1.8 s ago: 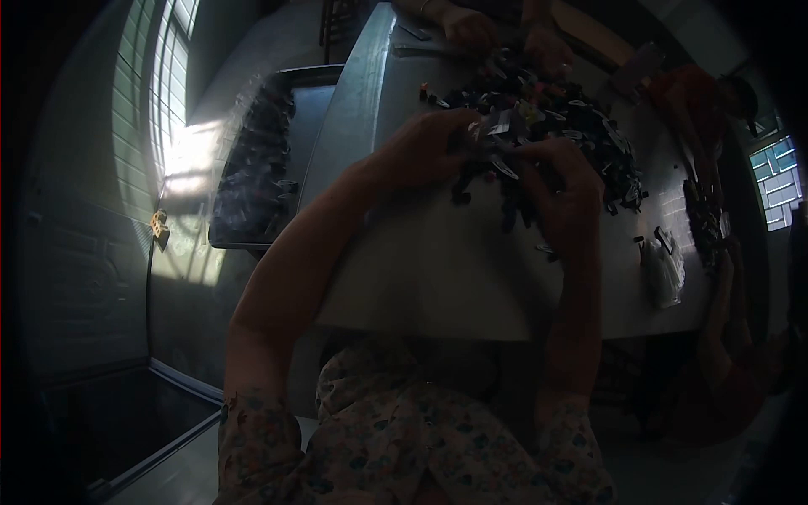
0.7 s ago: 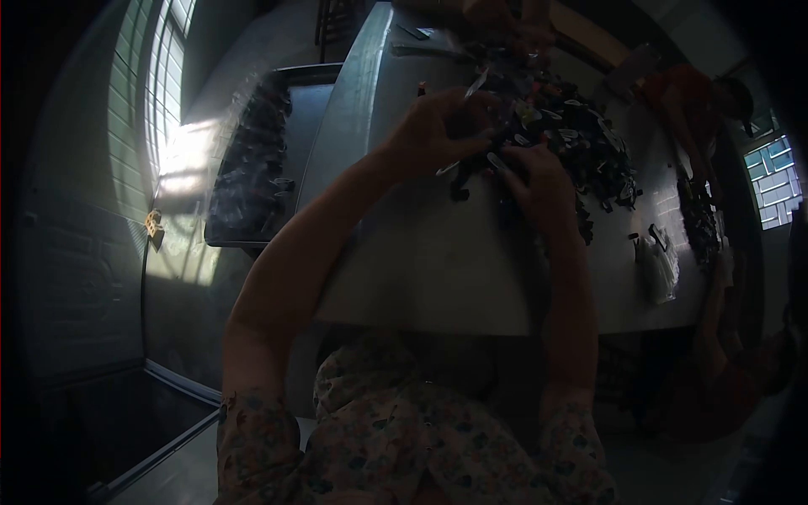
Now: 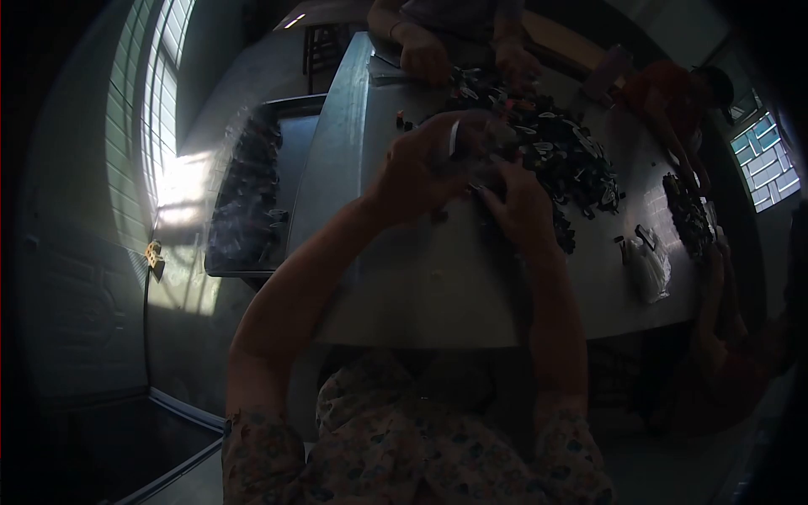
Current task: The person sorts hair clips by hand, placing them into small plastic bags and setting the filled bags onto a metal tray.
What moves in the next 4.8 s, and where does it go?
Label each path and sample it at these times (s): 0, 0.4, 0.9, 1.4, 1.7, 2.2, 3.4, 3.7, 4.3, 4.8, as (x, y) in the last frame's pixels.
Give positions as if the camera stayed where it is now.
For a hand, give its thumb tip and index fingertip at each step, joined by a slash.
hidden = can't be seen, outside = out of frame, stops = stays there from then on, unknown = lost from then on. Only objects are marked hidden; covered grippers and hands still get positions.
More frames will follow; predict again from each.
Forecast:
small clear plastic bag: (472, 144) (429, 104) (468, 180) (470, 188) (467, 188) (466, 183) (444, 107) (475, 129) (287, 119) (269, 166)
left hand: (468, 170)/(479, 118) (445, 145)/(444, 101) (474, 180)/(499, 119) (485, 191)/(507, 126) (482, 192)/(507, 128) (485, 186)/(506, 123) (447, 125)/(460, 122) (471, 152)/(482, 141) (279, 97)/(278, 95) (273, 172)/(266, 174)

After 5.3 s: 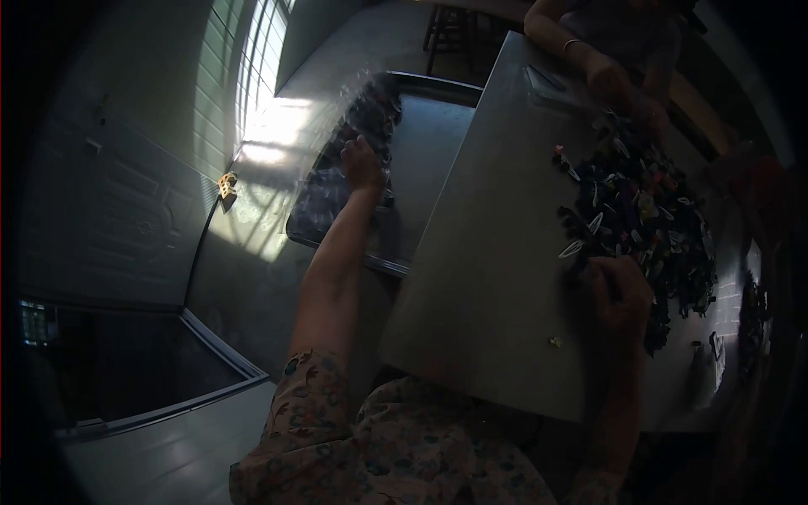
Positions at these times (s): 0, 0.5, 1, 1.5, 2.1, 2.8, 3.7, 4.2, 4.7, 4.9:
small clear plastic bag: hidden hidden hidden (705, 379) (719, 379) (645, 227) (640, 229) (634, 238) (630, 261) (635, 260)
left hand: (368, 157)/(364, 145) (396, 134)/(387, 106) (603, 184)/(602, 154) (580, 186)/(585, 171) (585, 194)/(590, 178) (626, 212)/(626, 224) (625, 237)/(619, 233) (618, 249)/(619, 239) (611, 260)/(623, 244) (605, 251)/(621, 233)
right hand: (597, 269)/(599, 261) (600, 276)/(602, 270) (702, 301)/(702, 291) (710, 380)/(715, 372) (728, 376)/(727, 373) (617, 266)/(620, 259) (649, 266)/(660, 259) (638, 264)/(651, 257) (639, 274)/(647, 266) (625, 279)/(627, 266)

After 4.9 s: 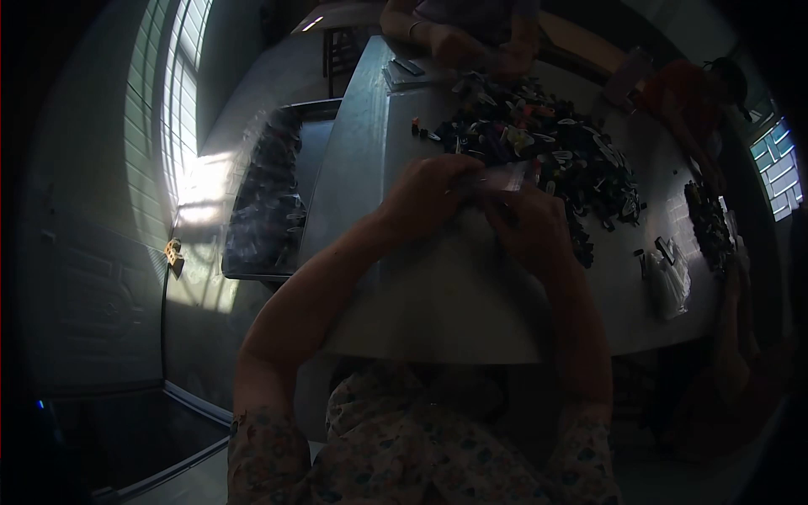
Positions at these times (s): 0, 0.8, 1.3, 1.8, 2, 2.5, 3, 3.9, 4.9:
small clear plastic bag: (497, 182) (485, 195) (479, 209) (478, 203) (477, 199) (469, 199) (452, 171) (449, 164) (473, 181)
dark snap hair clip: hidden hidden hidden hidden hidden hidden (491, 182) (516, 177) (493, 179)
left hand: (465, 186)/(477, 165) (458, 214)/(485, 166) (459, 226)/(491, 169) (463, 215)/(494, 170) (451, 217)/(492, 164) (456, 212)/(486, 161) (442, 195)/(468, 143) (447, 193)/(465, 146) (466, 218)/(474, 188)
right hand: (490, 202)/(486, 189) (474, 225)/(465, 201) (474, 229)/(466, 216) (467, 229)/(462, 215) (467, 226)/(462, 210) (480, 220)/(466, 200) (501, 187)/(499, 173) (526, 174)/(522, 159) (522, 181)/(522, 163)

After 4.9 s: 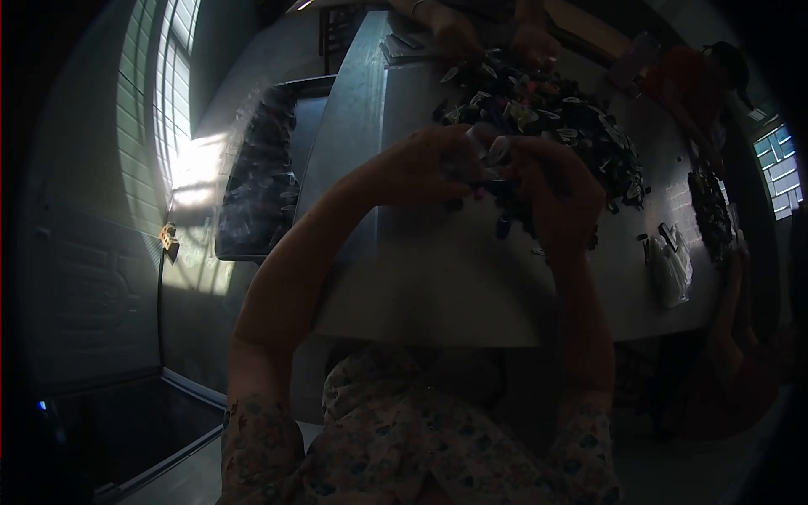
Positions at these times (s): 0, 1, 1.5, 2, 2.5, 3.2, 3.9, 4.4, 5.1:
small clear plastic bag: (475, 154) (446, 133) (449, 125) (449, 126) (464, 138) (446, 115) (467, 139) (492, 151) (496, 136)
dark snap hair clip: hidden (490, 171) (483, 174) (474, 165) (512, 147) hidden hidden hidden hidden
dark snap hair clip: hidden hidden hidden hidden hidden (455, 196) (508, 144) (509, 155) hidden
left hand: (468, 193)/(476, 161) (456, 165)/(475, 116) (456, 167)/(473, 118) (456, 165)/(474, 120) (458, 169)/(471, 132) (455, 155)/(465, 112) (460, 171)/(473, 131) (481, 198)/(499, 150) (471, 132)/(477, 125)
right hand: (529, 154)/(529, 136) (500, 192)/(499, 166) (493, 188)/(494, 178) (481, 173)/(482, 163) (510, 167)/(516, 145) (472, 199)/(470, 184) (513, 162)/(521, 144) (520, 162)/(519, 143) (521, 143)/(514, 135)

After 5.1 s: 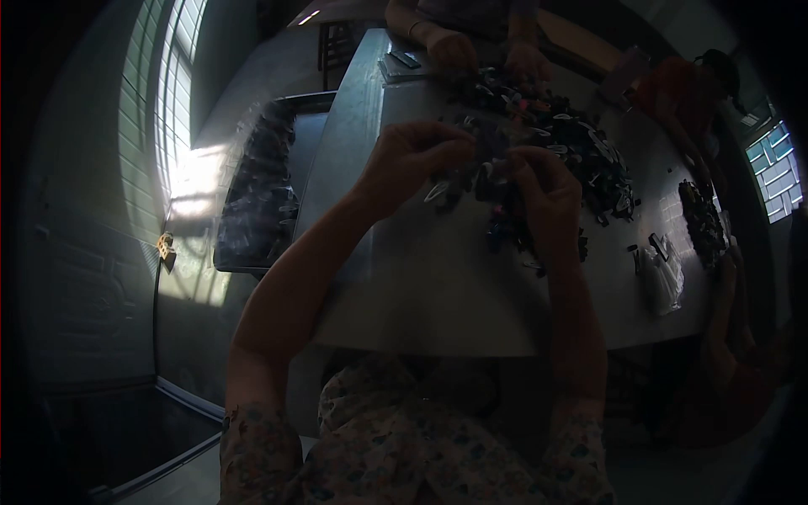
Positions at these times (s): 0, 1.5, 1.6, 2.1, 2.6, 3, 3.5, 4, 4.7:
small clear plastic bag: (487, 154) (287, 193) (288, 198) (268, 232) (260, 232) hidden hidden hidden hidden
left hand: (464, 151)/(470, 144) (284, 180)/(280, 181) (286, 185)/(281, 186) (271, 231)/(266, 233) (268, 242)/(248, 227) (279, 244)/(278, 238) (285, 249)/(286, 242) (276, 218)/(276, 209) (489, 182)/(510, 177)
right hand: (511, 161)/(505, 153) (408, 255)/(399, 245) (412, 256)/(401, 246) (414, 252)/(404, 243) (422, 247)/(415, 238) (422, 246)/(413, 236) (421, 245)/(417, 236) (424, 246)/(432, 245) (667, 242)/(670, 233)

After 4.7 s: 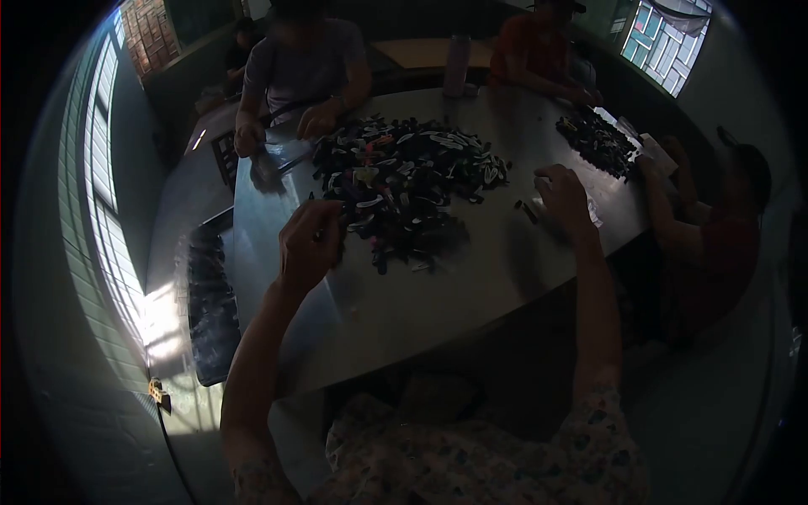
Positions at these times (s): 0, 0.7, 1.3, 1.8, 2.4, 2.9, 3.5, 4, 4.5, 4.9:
small clear plastic bag: hidden (567, 201) (578, 201) (587, 200) (436, 63) (324, 209) (338, 203) (344, 199) (323, 209) (328, 212)
left hand: (339, 226)/(348, 214) (311, 219)/(312, 209) (310, 221)/(311, 210) (313, 220)/(314, 210) (314, 220)/(315, 210) (306, 214)/(323, 208) (310, 212)/(317, 203) (320, 217)/(322, 201) (329, 227)/(320, 201) (335, 245)/(332, 211)
right hand: (539, 180)/(540, 171) (572, 200)/(574, 198) (582, 192)/(584, 194) (595, 181)/(592, 181) (452, 90)/(448, 78) (331, 247)/(319, 239) (356, 195)/(349, 178) (365, 178)/(359, 164) (334, 225)/(324, 206) (332, 222)/(332, 212)

